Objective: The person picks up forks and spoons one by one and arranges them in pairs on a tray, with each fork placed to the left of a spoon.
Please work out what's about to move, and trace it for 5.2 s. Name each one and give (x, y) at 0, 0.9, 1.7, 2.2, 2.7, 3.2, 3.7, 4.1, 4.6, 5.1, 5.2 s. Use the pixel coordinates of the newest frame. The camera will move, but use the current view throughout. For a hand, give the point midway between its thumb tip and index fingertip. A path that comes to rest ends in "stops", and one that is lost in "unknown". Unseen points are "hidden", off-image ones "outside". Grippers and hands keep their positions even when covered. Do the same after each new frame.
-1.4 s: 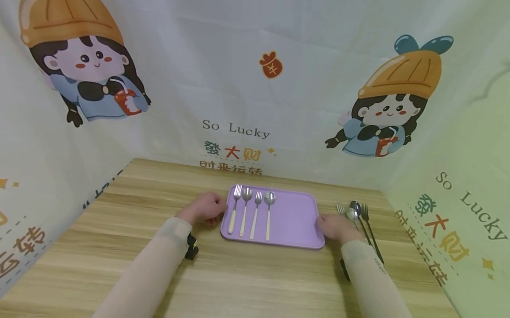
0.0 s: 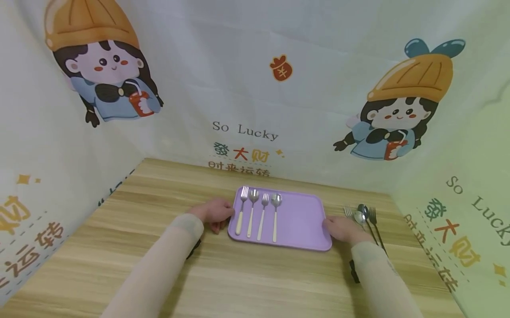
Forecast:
all-silver metal fork: (351, 218) (351, 218) (357, 228) (357, 228) (355, 224) (335, 214) (308, 214) (296, 217) (291, 220) stops
right hand: (314, 216) (353, 213) (348, 227) (347, 229) (344, 223) (325, 212) (299, 212) (286, 215) (282, 216) stops

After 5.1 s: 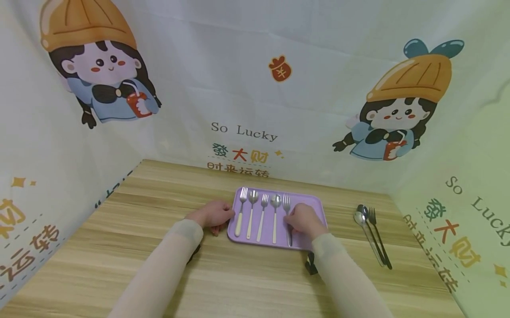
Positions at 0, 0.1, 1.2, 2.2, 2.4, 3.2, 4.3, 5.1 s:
all-silver metal spoon: (368, 236) (368, 236) hidden (368, 233) (368, 234) hidden (342, 224) (310, 222)
right hand: (279, 217) (279, 217) (324, 209) (354, 226) (355, 227) unknown

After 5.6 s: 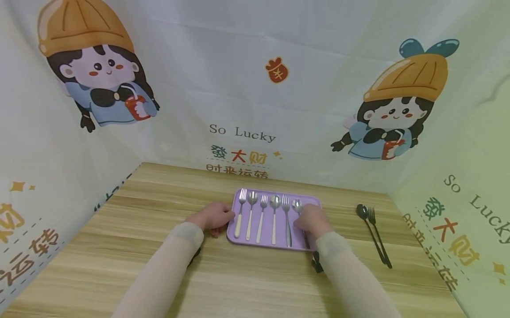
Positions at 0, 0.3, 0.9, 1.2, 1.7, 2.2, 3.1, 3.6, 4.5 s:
right hand: (290, 219) (288, 220) (287, 220) (289, 218) (302, 211) (327, 212) (360, 227) (364, 232) (366, 232)

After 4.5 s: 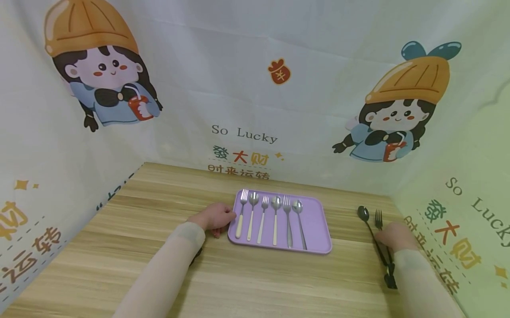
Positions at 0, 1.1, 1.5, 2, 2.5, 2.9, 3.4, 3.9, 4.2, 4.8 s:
black fork: (386, 239) (349, 222) (339, 220) (324, 222) (315, 224) stops
right hand: (367, 234) (334, 218) (323, 216) (310, 217) (302, 219) (301, 219) (302, 217) (318, 213) (335, 215) (357, 228)

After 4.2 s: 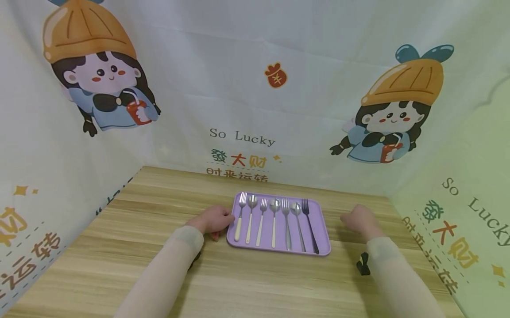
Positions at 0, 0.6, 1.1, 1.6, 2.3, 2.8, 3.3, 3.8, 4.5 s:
black spoon: (369, 234) (372, 238) (371, 237) (373, 239) (365, 236) (349, 227) (332, 224) (325, 225) (322, 226)
right hand: (334, 216) (356, 230) (356, 234) (355, 235) (347, 228) (334, 221) (319, 220) (312, 221) (310, 224)

